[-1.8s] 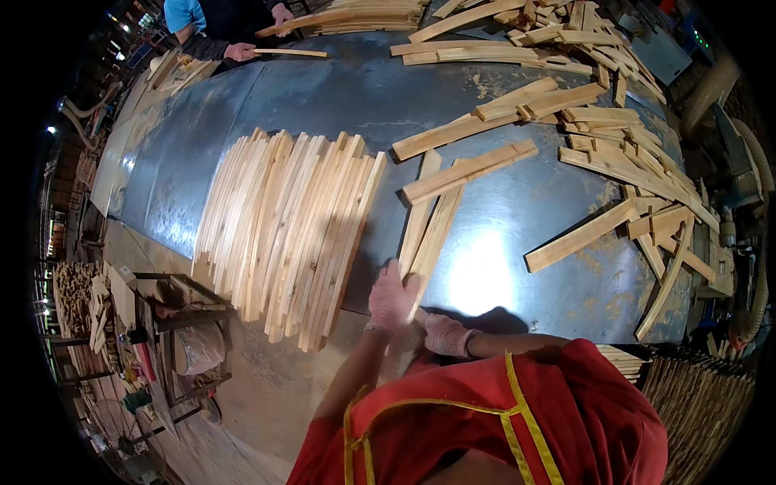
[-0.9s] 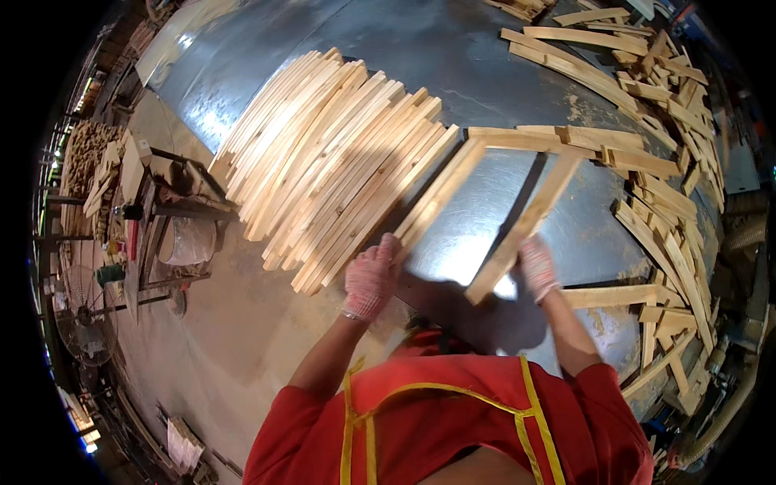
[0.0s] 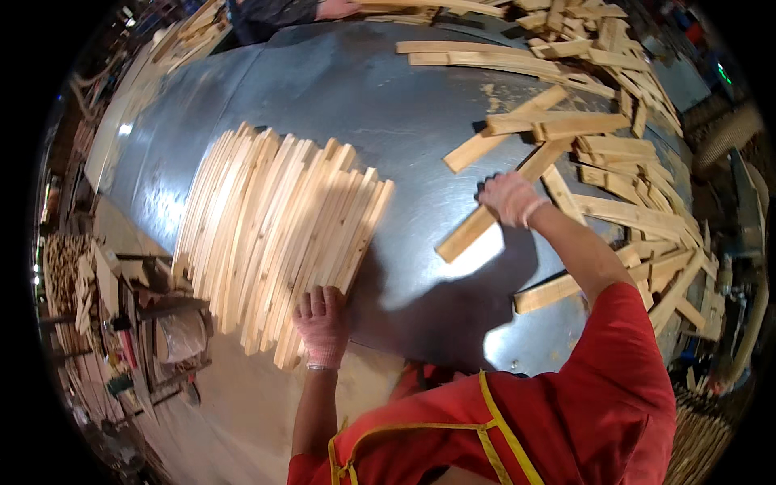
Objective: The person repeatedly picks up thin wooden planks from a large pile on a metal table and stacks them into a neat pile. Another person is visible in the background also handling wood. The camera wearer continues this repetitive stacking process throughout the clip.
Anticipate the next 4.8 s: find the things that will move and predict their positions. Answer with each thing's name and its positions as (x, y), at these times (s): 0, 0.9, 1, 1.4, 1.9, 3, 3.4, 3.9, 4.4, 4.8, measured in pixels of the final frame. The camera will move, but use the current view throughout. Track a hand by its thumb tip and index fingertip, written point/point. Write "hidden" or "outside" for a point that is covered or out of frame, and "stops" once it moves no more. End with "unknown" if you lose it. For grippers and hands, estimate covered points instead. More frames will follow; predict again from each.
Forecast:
thin wooden plank: (507, 198) (537, 254) (514, 247) (512, 251) (423, 271) (359, 280) hidden hidden hidden hidden
thin wooden plank: hidden (668, 301) (668, 301) (646, 290) (432, 288) (377, 271) (377, 271) hidden hidden hidden
thin wooden plank: hidden hidden hidden hidden hidden (530, 202) (423, 289) (396, 291) (366, 291) (366, 291)
thin wooden plank: hidden hidden hidden hidden hidden hidden hidden (598, 253) (503, 106) hidden
left hand: (338, 310)/(330, 290) (372, 311)/(364, 279) (417, 314)/(407, 275) (498, 330)/(501, 293) (403, 342)/(395, 322) (271, 378)/(296, 385) (249, 382)/(289, 384) (336, 368)/(328, 330) (433, 323)/(404, 284) (321, 376)/(316, 376)
right hand: (499, 207)/(487, 200) (552, 262)/(570, 244) (592, 258)/(607, 249) (638, 294)/(650, 289) (429, 293)/(434, 278) (517, 129)/(529, 130) (432, 222)/(439, 239) (392, 290)/(399, 265) (519, 111)/(497, 109) (484, 166)/(479, 133)

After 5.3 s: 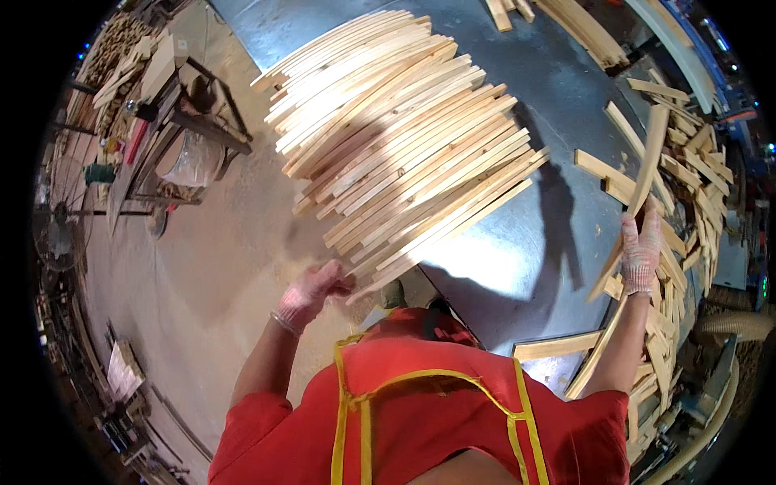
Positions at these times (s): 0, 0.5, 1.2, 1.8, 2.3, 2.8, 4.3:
neat stack of wooden planks: (400, 143) (400, 143) (400, 143) (400, 143) (360, 58) stops
thin wooden plank: (635, 204) (460, 223) hidden hidden hidden hidden hidden
thin wooden plank: (443, 218) (453, 171) (388, 88) (393, 92) hidden hidden hidden
thin wooden plank: hidden hidden (484, 219) (476, 203) (416, 126) hidden hidden
left hand: (347, 269)/(355, 271) (394, 264)/(393, 237) (369, 157)/(356, 120) (340, 151)/(334, 133) (307, 90)/(300, 87) (370, 144)/(381, 122) (353, 161)/(370, 133)
right hand: (625, 214)/(646, 193) (480, 215)/(481, 222) (669, 214)/(664, 208) (471, 215)/(475, 220) (415, 123)/(412, 133) (527, 178)/(536, 179) (488, 215)/(487, 212)

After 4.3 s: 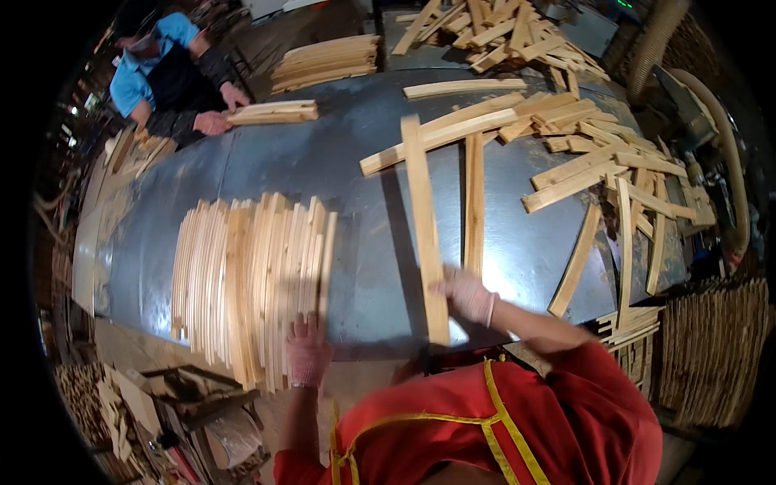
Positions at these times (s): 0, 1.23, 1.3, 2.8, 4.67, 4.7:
thin wooden plank: (474, 212) (433, 199) (431, 203) hidden hidden hidden
thin wooden plank: (439, 137) (461, 180) (456, 193) hidden hidden hidden
thin wooden plank: hidden (545, 168) (545, 168) (558, 159) hidden hidden
left hand: (327, 341)/(314, 314) (422, 309)/(407, 288) (422, 310)/(411, 291) (490, 182)/(498, 155) (471, 289)/(458, 260) (469, 291)/(455, 263)
right hand: (435, 278)/(433, 274) (466, 198)/(463, 201) (459, 226)/(458, 234) (637, 215)/(637, 199) (550, 149)/(551, 127) (559, 155)/(558, 132)

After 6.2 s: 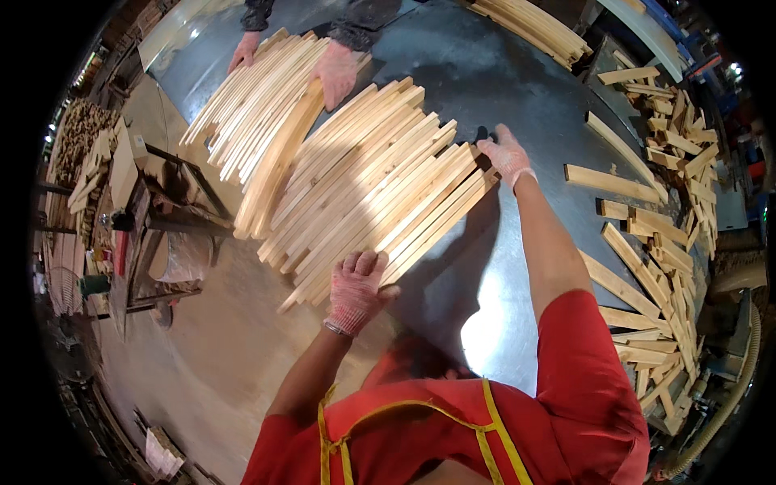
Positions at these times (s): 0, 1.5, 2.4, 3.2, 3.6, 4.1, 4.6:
neat stack of wooden planks: (370, 188) (327, 171) (327, 171) (327, 171) (339, 170) (364, 188) (308, 172)
bundle of wooden planks: hidden hidden (434, 239) (469, 232) (435, 230) (394, 207) (346, 186)
left hand: (392, 284)/(382, 254) (322, 292)/(301, 270) (402, 244)/(380, 231) (421, 219)/(431, 185) (337, 193)/(335, 174) (281, 188)/(276, 186) (272, 187)/(260, 163)
right hand: (489, 138)/(496, 136) (581, 242)/(587, 227) (447, 238)/(464, 223) (488, 246)/(506, 223) (461, 247)/(487, 236) (397, 229)/(441, 224) (478, 176)/(492, 159)

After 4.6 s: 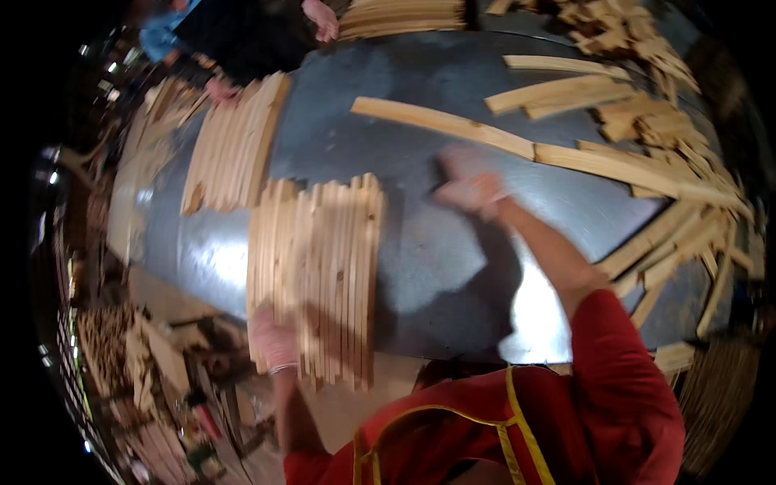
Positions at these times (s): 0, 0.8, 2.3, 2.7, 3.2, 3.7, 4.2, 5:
thin wooden plank: (618, 167) (431, 257) hidden hidden hidden hidden hidden hidden
thin wooden plank: (444, 124) (444, 124) (310, 302) (596, 20) hidden hidden hidden hidden
thin wooden plank: hidden hidden hidden hidden hidden (546, 285) (515, 303) (470, 269)
thin wooden plank: hidden hidden hidden hidden hidden hidden (621, 293) (501, 260)
left hand: (293, 314)/(271, 301) (419, 312)/(395, 284) (388, 310)/(386, 297) (377, 298)/(356, 283) (367, 293)/(353, 281) (308, 295)/(307, 290) (458, 337)/(448, 297) (458, 314)/(451, 294)
right hand: (450, 201)/(453, 174) (445, 288)/(446, 278) (406, 342)/(390, 331) (558, 62)/(554, 66) (385, 154)/(383, 163) (416, 296)/(413, 273) (528, 279)/(519, 269) (499, 271)/(502, 254)

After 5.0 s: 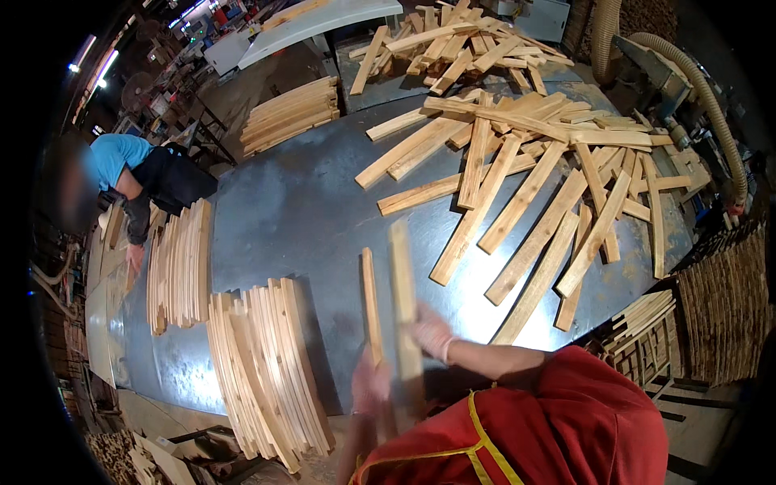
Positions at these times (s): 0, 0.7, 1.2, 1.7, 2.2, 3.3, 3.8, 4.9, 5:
thin wooden plank: (373, 325) (316, 366) (326, 368) (326, 368) hidden hidden hidden hidden hidden
thin wooden plank: hidden (544, 147) (485, 189) hidden hidden hidden hidden hidden hidden
thin wooden plank: (524, 196) (524, 196) (524, 196) (461, 264) (320, 355) hidden hidden hidden hidden
thin wooden plank: (477, 149) (477, 149) (477, 149) (417, 124) (422, 173) hidden hidden hidden hidden
small bunch of wooden planks: hidden hidden hidden hidden hidden hidden (395, 278) (369, 303) (350, 337)
thin wooden plank: hidden hidden hidden hidden hidden hidden hidden (401, 323) (384, 342)
left hand: (387, 366)/(377, 352) (347, 387)/(320, 366) (418, 330)/(394, 302) (445, 347)/(433, 332) (336, 396)/(315, 382) (424, 360)/(405, 345) (401, 399)/(393, 385) (397, 373)/(383, 366) (386, 399)/(366, 394)
right hand: (407, 319)/(409, 304) (487, 200)/(501, 179) (499, 198)/(488, 192) (410, 170)/(420, 145) (429, 227)/(438, 199) (458, 211)/(462, 186) (406, 332)/(398, 324) (413, 354)/(408, 326) (402, 377)/(398, 349)

